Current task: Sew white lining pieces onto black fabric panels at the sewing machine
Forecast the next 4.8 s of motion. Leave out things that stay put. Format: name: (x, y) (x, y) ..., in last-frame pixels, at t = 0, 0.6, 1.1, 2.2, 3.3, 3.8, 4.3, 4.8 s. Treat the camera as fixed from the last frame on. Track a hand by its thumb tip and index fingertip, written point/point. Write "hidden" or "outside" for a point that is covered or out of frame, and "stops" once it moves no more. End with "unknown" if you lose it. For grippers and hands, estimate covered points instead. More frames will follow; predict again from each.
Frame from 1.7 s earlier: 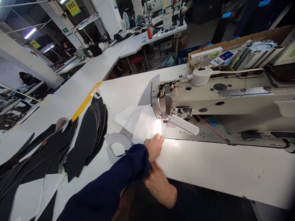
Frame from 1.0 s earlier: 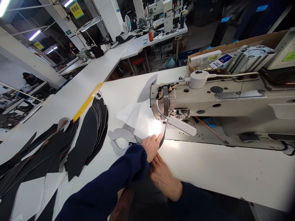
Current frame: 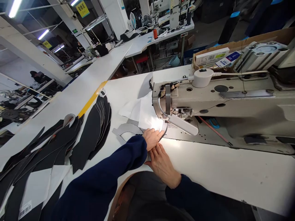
black and grey panel with white lining: (145, 114) (143, 111) (142, 112) (140, 111) (140, 115) (139, 112) (140, 108) (139, 108)
black fabric piece: (164, 133) (157, 144) (152, 154) (154, 152) (156, 151) (155, 147) (155, 141) hidden
left hand: (158, 138)/(163, 131) (162, 132)/(164, 126) (162, 137)/(164, 133) (159, 128)/(163, 130) (162, 127)/(161, 130) (163, 126)/(161, 126) (162, 121)/(163, 120) (162, 119)/(163, 118)
right hand: (145, 160)/(149, 147) (152, 151)/(154, 141) (155, 150)/(157, 141) (160, 144)/(161, 136) (155, 149)/(157, 140) (154, 148)/(156, 139) (154, 141)/(156, 133) (155, 140)/(155, 132)

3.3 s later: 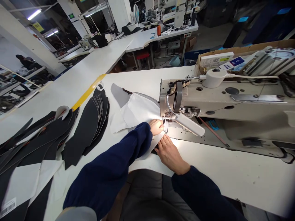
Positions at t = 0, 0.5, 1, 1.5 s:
black and grey panel with white lining: (141, 112) (140, 109) (141, 105) (140, 105)
black fabric piece: (155, 150) (155, 145) (155, 139) hidden
left hand: (163, 126)/(161, 128) (163, 125)/(162, 125) (163, 119)/(163, 119) (163, 118)/(164, 117)
right hand: (155, 148)/(157, 139) (153, 146)/(156, 137) (154, 140)/(156, 132) (155, 138)/(156, 130)

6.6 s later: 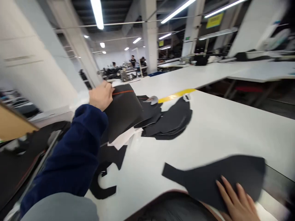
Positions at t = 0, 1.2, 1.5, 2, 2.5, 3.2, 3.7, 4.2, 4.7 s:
black and grey panel with white lining: (121, 114) (195, 170) (196, 165) (194, 170) (200, 182) (205, 196) (205, 196) (226, 209) (229, 210)
black fabric piece: (226, 179) (233, 197) (234, 195) (236, 192) (242, 194) hidden hidden hidden hidden
left hand: (113, 90)/(112, 90) (184, 174)/(183, 172) (188, 161)/(191, 162) (209, 168)/(215, 163) (232, 180)/(230, 164) (248, 206)/(249, 192) (248, 206)/(247, 190) outside/(283, 212) outside/(285, 215)
right hand: (215, 203)/(213, 184) (188, 198)/(182, 191) (186, 185)/(181, 184) (196, 192)/(188, 190) (208, 218)/(205, 203) outside/(192, 209) outside/(190, 210) outside/(211, 220) outside

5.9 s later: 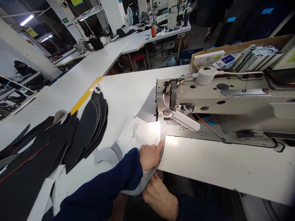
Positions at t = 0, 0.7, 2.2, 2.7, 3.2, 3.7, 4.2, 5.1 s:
black and grey panel with white lining: (147, 138) (145, 127) (145, 117) (145, 117) (146, 114) (144, 110) (145, 110) (142, 109)
black fabric piece: (161, 158) hidden hidden hidden (164, 131) (155, 140) (144, 150) (151, 149)
left hand: (157, 154)/(161, 142) (161, 138)/(163, 130) (160, 129)/(165, 124) (154, 140)/(160, 133) (157, 138)/(163, 131) (160, 131)/(165, 126) (153, 134)/(161, 131) (162, 128)/(165, 123)
right hand: (146, 188)/(141, 182) (150, 167)/(147, 162) (136, 166)/(142, 153) (139, 169)/(143, 155) (141, 166)/(145, 153) (146, 157)/(149, 145) (152, 151)/(151, 143) (161, 143)/(157, 136)

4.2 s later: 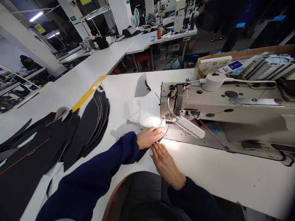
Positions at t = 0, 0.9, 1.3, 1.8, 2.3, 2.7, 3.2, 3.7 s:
black and grey panel with white lining: (147, 112) (143, 112) (143, 110) (141, 112) stops
black fabric piece: (144, 153) (151, 153) (152, 154) (158, 156) (156, 151) (155, 151) (153, 148) (158, 143)
left hand: (154, 138)/(162, 135) (163, 132)/(166, 127) (159, 131)/(162, 133) (161, 131)/(165, 129) (162, 128)/(165, 124) (163, 128)/(160, 131) stops
right hand: (152, 155)/(151, 146) (161, 147)/(158, 140) (165, 146)/(159, 141) (163, 154)/(160, 145) (159, 156)/(159, 146) (158, 156)/(156, 148) (155, 160)/(152, 152) (153, 160)/(150, 151)

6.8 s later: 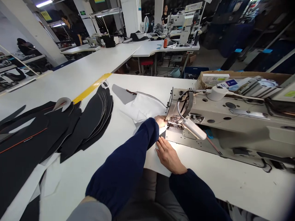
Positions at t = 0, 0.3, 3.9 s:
black fabric piece: (162, 136) (154, 144) hidden
black and grey panel with white lining: (25, 153) (25, 153) outside
black fabric piece: (86, 123) (86, 123) (146, 127)
left hand: (166, 121)/(166, 122) (160, 125)/(159, 129) unknown
right hand: (158, 149)/(156, 142) (167, 148)/(163, 143) (138, 150)/(139, 140)

